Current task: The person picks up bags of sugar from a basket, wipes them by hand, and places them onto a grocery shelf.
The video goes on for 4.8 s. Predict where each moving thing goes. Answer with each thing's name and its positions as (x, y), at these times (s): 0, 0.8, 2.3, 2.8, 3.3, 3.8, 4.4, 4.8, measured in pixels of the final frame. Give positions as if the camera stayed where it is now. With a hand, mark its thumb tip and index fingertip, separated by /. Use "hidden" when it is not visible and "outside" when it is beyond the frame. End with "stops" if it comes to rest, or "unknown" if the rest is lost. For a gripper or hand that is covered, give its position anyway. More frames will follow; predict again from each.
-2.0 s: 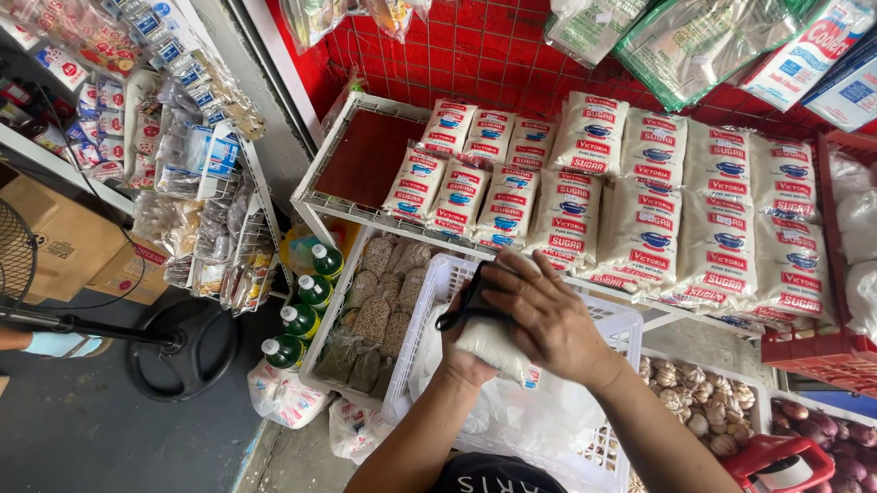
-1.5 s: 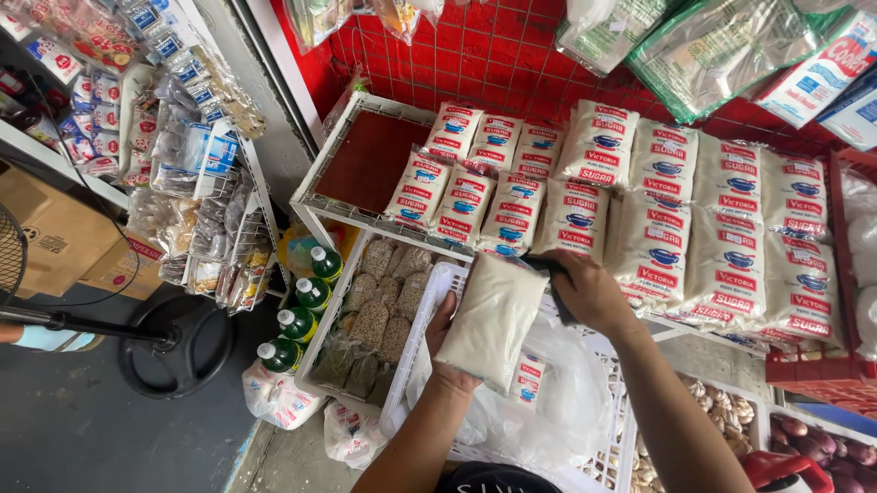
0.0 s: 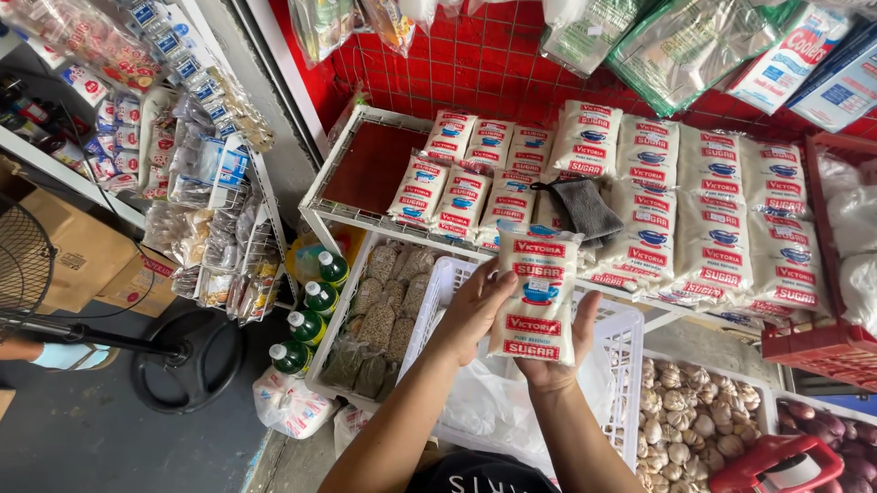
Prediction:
small Victoria sugar bag: (536, 296) (532, 331) (524, 167) (539, 158) (543, 163) (541, 162) (537, 151) (536, 151)
left hand: (508, 273)/(504, 250) (520, 334)/(511, 296) (517, 142)/(516, 127) (539, 133)/(532, 117) (544, 136)/(539, 123) (541, 144)/(537, 125) (568, 138)/(568, 111) (566, 142)/(564, 112)
right hand: (601, 295)/(542, 264) (552, 289)/(554, 274) (572, 170)/(578, 149) (579, 173)/(583, 158) stops

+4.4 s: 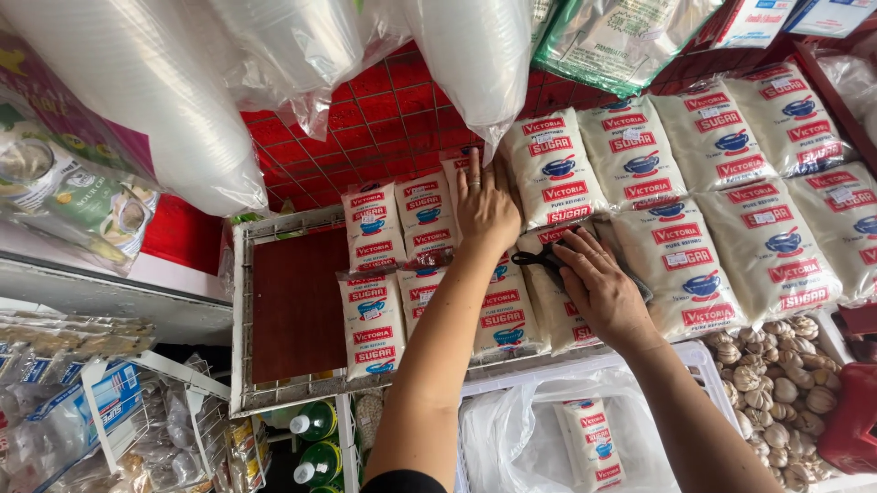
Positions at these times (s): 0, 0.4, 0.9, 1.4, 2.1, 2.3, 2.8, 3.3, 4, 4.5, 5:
small Victoria sugar bag: (595, 444) (595, 444) (595, 444) (595, 444) (609, 435) (618, 443) (585, 469) outside (547, 484) outside outside
dark gray cloth: (585, 263) (585, 263) (585, 263) (585, 263) (585, 263) (585, 263) (585, 263) (557, 255) (544, 444) (581, 393) (637, 419)
left hand: (510, 190)/(492, 154) (512, 197)/(488, 158) (560, 285)/(554, 241) (605, 447)/(617, 433) (578, 463)/(584, 445) (581, 467)/(585, 447) (595, 474)/(575, 418) outside/(555, 461) outside/(545, 454) outside outside/(608, 475)
right hand: (563, 272)/(557, 245) (562, 272)/(556, 247) (567, 278)/(567, 247) (641, 428)/(637, 418) (598, 459)/(633, 419) (623, 444)/(620, 433) (608, 483)/(601, 441) (573, 346)/(580, 317) outside outside outside

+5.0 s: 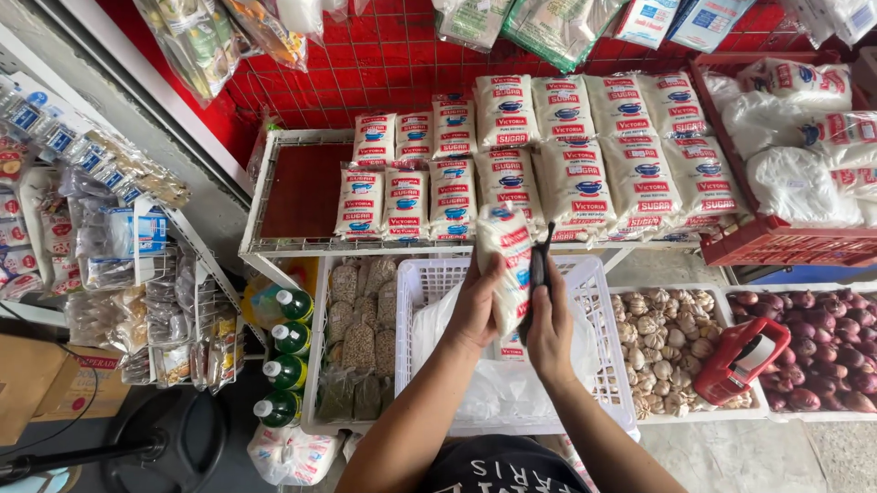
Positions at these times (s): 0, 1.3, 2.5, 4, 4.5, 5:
small Victoria sugar bag: (506, 267) (493, 298) (495, 243) (522, 159) (544, 175) (482, 266)
dark gray cloth: (539, 274) (562, 258) (504, 195) hidden (517, 174) (517, 174)
left hand: (500, 260)/(499, 228) (464, 262)/(499, 242) (474, 223)/(507, 210) (488, 155)/(466, 109) (534, 212)/(523, 199) (481, 266)/(469, 251)
right hand: (542, 289)/(549, 257) (575, 251)/(575, 230) (508, 195)/(504, 177) (525, 180)/(528, 149) (554, 164)/(552, 145) (514, 267)/(503, 261)

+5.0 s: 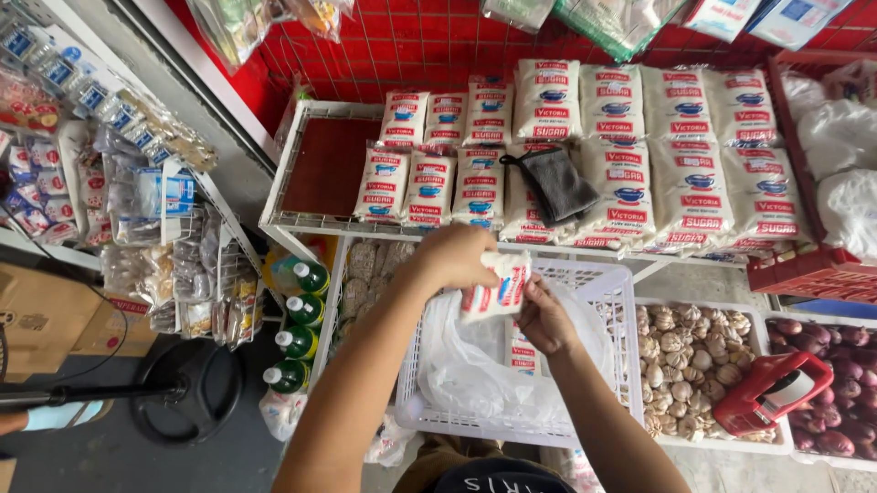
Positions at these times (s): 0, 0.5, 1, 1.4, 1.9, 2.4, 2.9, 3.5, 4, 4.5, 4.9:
small Victoria sugar bag: (496, 285) (483, 293) (492, 290) (492, 247) (454, 185) (433, 128) (453, 126) (449, 128) (447, 119) stops
left hand: (494, 286)/(485, 266) (480, 279)/(487, 238) (453, 303)/(475, 268) (477, 269)/(480, 231) (442, 190)/(437, 163) (427, 121)/(415, 99) (448, 107)/(442, 96) (450, 111)/(425, 84) (472, 107)/(464, 81) (472, 102)/(469, 78) (470, 110)/(474, 78)
right hand: (532, 283)/(521, 275) (518, 286)/(489, 269) (490, 276)/(489, 258) (464, 237)/(465, 205) (429, 156)/(427, 130) (484, 103)/(485, 97) (501, 128)/(497, 119) (501, 123)/(500, 114) (479, 102)/(479, 74) (489, 115)/(481, 78) (479, 104)/(485, 76)

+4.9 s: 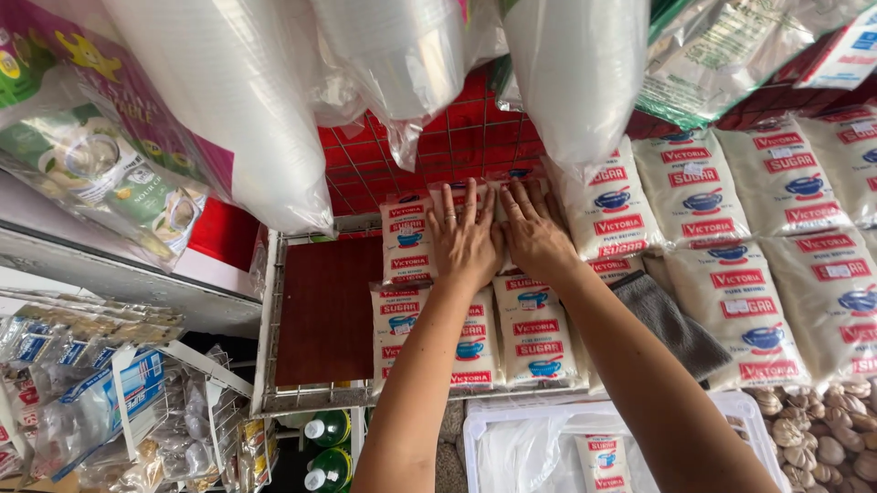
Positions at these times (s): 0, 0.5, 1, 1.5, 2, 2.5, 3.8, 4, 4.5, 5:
small Victoria sugar bag: (604, 463) (604, 463) (604, 463) (604, 463) (612, 465) outside outside outside outside (565, 486)
dark gray cloth: (667, 326) (667, 326) (667, 326) (667, 326) (667, 326) (667, 326) (667, 326) (667, 326) (667, 326) (623, 325)
left hand: (493, 230)/(491, 187) (541, 378)/(547, 347) outside outside outside outside outside outside outside outside/(584, 492)
right hand: (506, 224)/(506, 185) (600, 417)/(571, 386) outside (619, 489)/(634, 489) outside/(641, 486) outside outside outside outside (654, 430)/(666, 396)

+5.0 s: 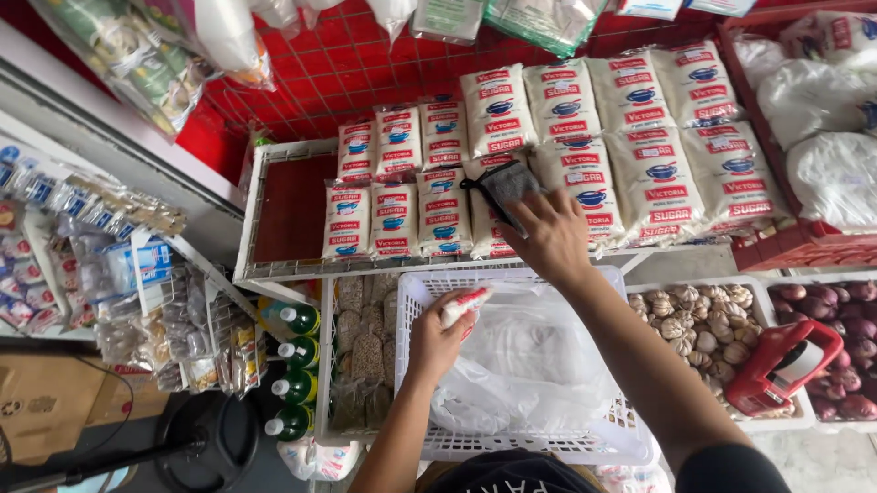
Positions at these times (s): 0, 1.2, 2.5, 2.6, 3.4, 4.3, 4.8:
small Victoria sugar bag: (463, 308) (481, 343) (543, 319) (549, 320) (516, 353) (451, 364) (538, 384)
dark gray cloth: (508, 190) (454, 274) (561, 282) (560, 317) (552, 311) (515, 211) (515, 211)
left hand: (475, 313)/(467, 293) (429, 307)/(465, 280) (560, 327)/(528, 280) (551, 312)/(536, 274) (489, 336)/(512, 309) (428, 358)/(432, 314) (540, 364)/(530, 324)
right hand: (501, 229)/(508, 204) (451, 300)/(442, 256) (578, 308)/(540, 292) (579, 310)/(542, 300) (557, 323)/(551, 296) (491, 322)/(480, 310) (546, 361)/(530, 358)

